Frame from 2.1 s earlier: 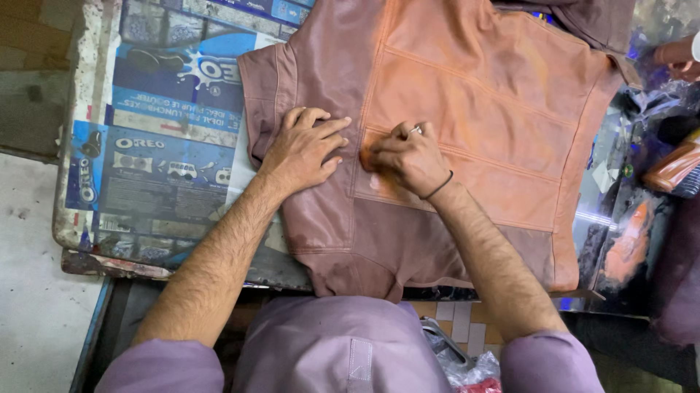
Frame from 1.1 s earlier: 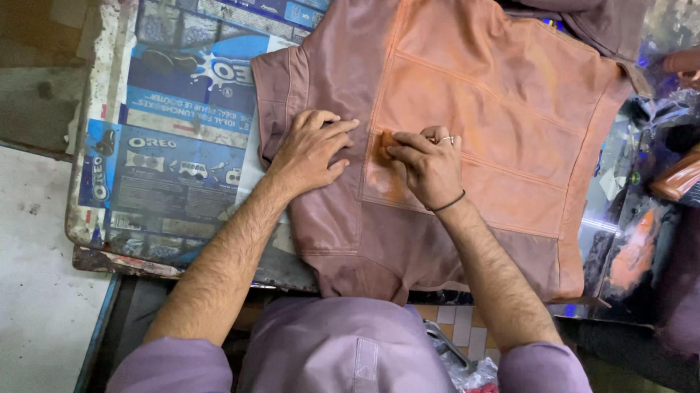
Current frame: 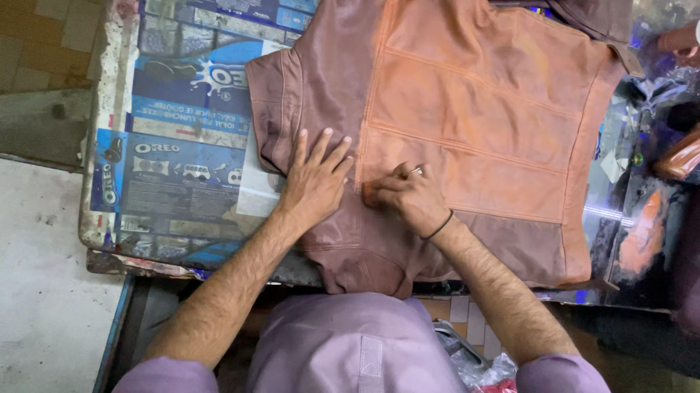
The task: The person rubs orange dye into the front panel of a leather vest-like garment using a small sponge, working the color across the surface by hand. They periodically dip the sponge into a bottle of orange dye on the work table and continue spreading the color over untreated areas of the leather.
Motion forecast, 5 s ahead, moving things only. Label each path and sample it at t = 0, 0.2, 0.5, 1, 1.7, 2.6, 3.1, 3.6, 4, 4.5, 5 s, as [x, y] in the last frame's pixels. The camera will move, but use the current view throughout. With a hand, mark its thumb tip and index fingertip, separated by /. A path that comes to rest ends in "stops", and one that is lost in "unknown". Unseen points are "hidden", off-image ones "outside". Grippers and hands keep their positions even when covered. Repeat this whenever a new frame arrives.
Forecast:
small orange sponge: [371, 193] [370, 180] [364, 181] [366, 195] [373, 194] [364, 137] [388, 197] [369, 191] [487, 204] [395, 180] [395, 181]
left hand: [342, 179]/[349, 154] [340, 191]/[345, 162] [340, 190]/[345, 162] [340, 188]/[346, 161] [340, 187]/[346, 164] [334, 189]/[339, 170] [348, 209]/[344, 160] [343, 214]/[338, 164] stops
right hand: [392, 199]/[380, 191] [385, 191]/[372, 183] [378, 193]/[363, 185] [389, 203]/[369, 192] [380, 195]/[370, 190] [379, 150]/[368, 140] [404, 215]/[391, 200] [379, 212]/[372, 198] [474, 216]/[469, 206] [412, 190]/[401, 180] [421, 187]/[407, 177]

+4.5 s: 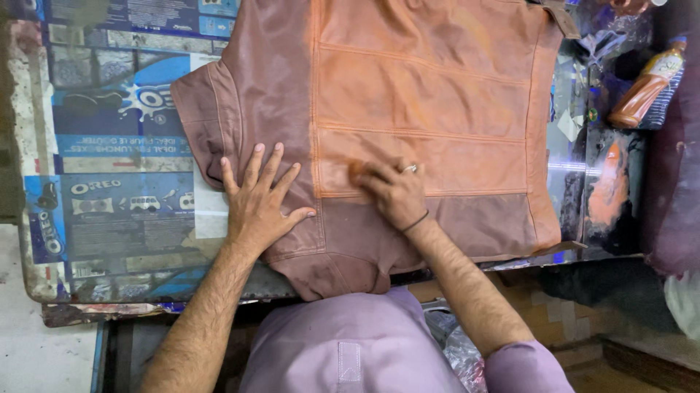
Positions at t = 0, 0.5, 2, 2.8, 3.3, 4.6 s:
small orange sponge: [359, 172] [358, 174] [391, 154] [341, 100] [329, 135] [397, 156]
left hand: [314, 216]/[297, 166] [316, 216]/[299, 166] [311, 219]/[293, 170] [307, 223]/[271, 164] [308, 222]/[275, 166] [300, 224]/[267, 166]
right hand: [377, 180]/[365, 172] [387, 175]/[371, 167] [391, 174]/[378, 166] [347, 123]/[334, 116] [344, 150]/[334, 143] [399, 182]/[387, 169]

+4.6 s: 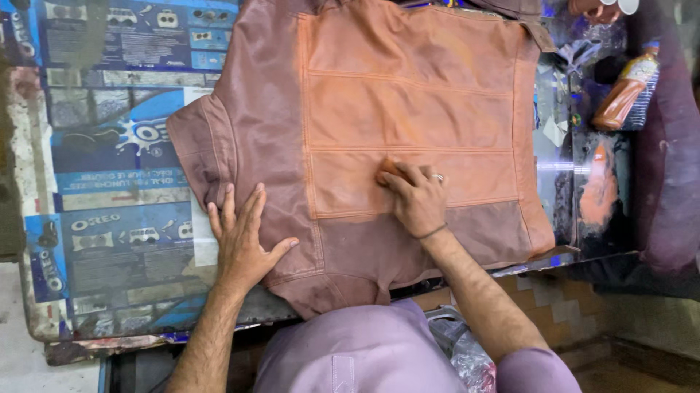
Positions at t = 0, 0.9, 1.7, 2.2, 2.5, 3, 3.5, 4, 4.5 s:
brown and orange leather jacket: [369, 115] [369, 115] [349, 110] [334, 93] [341, 69] [355, 64] stops
small orange sponge: [387, 171] [492, 170] [560, 223] [560, 223] [560, 223] [545, 220] [541, 224] [548, 212] [548, 199]
left hand: [296, 243]/[261, 189] [257, 239]/[221, 202] [189, 227]/[143, 213] [182, 174]/[126, 148] [190, 160]/[121, 130] [460, 229]/[460, 190] [462, 232]/[459, 191] [465, 230]/[461, 188] [454, 208]/[453, 180]
right hand: [391, 195]/[379, 184] [492, 179]/[491, 170] [478, 183]/[512, 158] [461, 145]/[500, 112] [480, 136]/[522, 99] [530, 221]/[559, 207] [542, 228]/[549, 214] [549, 206]/[546, 197] [551, 197]/[559, 188]

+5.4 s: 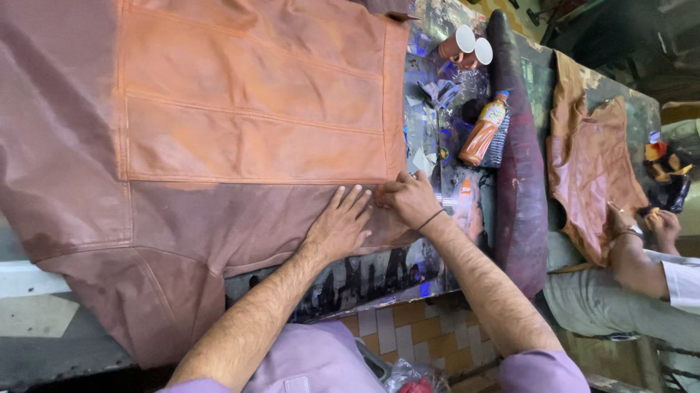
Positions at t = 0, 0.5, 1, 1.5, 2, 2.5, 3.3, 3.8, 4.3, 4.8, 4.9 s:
small orange sponge: [384, 194] [387, 192] [393, 201] [390, 206] [394, 219] [391, 230] [390, 239] [398, 230] [385, 190] [377, 193] [390, 191]
left hand: [373, 234]/[373, 202] [378, 234]/[377, 201] [380, 237]/[380, 202] [379, 237]/[379, 202] [374, 238]/[379, 202] [364, 249]/[372, 205] [355, 257]/[365, 212] stops
right hand: [391, 195]/[384, 194] [397, 203]/[391, 203] [398, 215]/[393, 211] [394, 220]/[392, 216] [404, 233]/[396, 223] [396, 244]/[388, 232] [390, 255]/[385, 243] [395, 241]/[393, 233] [385, 192]/[386, 188] [382, 193]/[383, 188] [394, 192]/[395, 188]

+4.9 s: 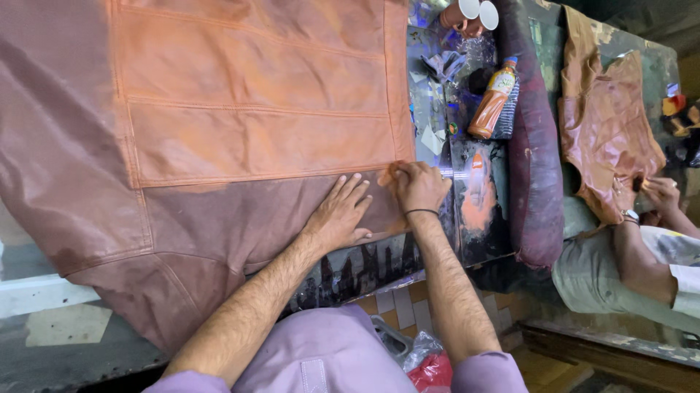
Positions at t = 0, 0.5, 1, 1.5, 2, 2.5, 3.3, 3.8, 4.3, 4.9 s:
small orange sponge: [396, 170] [376, 172] [372, 172] [369, 174] [346, 182] [384, 172] [475, 163] [453, 192] [448, 207] [442, 257]
left hand: [369, 239]/[369, 197] [336, 237]/[334, 199] [336, 236]/[334, 198] [337, 236]/[335, 197] [327, 234]/[319, 195] [326, 234]/[318, 195] [309, 233]/[302, 195] [291, 232]/[283, 193] [291, 232]/[286, 193] [312, 245]/[318, 207]
right hand: [401, 171]/[401, 167] [371, 175]/[373, 172] [375, 172]/[377, 165] [372, 175]/[374, 169] [357, 196]/[349, 181] [384, 182]/[379, 174] [463, 176]/[469, 164] [454, 184]/[453, 179] [453, 208]/[453, 201] [450, 253]/[453, 243]

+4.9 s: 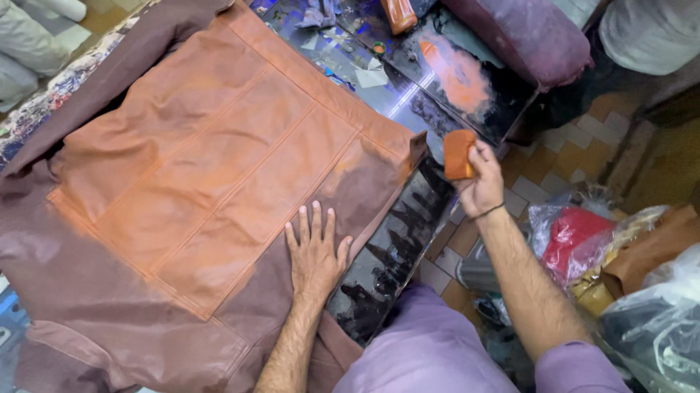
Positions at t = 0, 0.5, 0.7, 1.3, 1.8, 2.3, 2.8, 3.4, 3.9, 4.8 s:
small orange sponge: [459, 154] [389, 181] [382, 176] [407, 147] [410, 174] [409, 184] [445, 205] [399, 196] [403, 178] [396, 192]
left hand: [350, 240]/[329, 210] [363, 239]/[341, 206] [367, 240]/[345, 208] [371, 240]/[348, 207] [373, 239]/[348, 206] [376, 249]/[355, 210] [371, 275]/[364, 244] [384, 250]/[358, 212] stops
right hand: [462, 145]/[459, 133] [395, 187]/[385, 181] [393, 174]/[385, 167] [403, 155]/[395, 153] [417, 174]/[409, 173] [420, 188]/[412, 188] [452, 194]/[450, 179] [414, 206]/[399, 199] [405, 195]/[393, 191] [408, 191]/[396, 186]

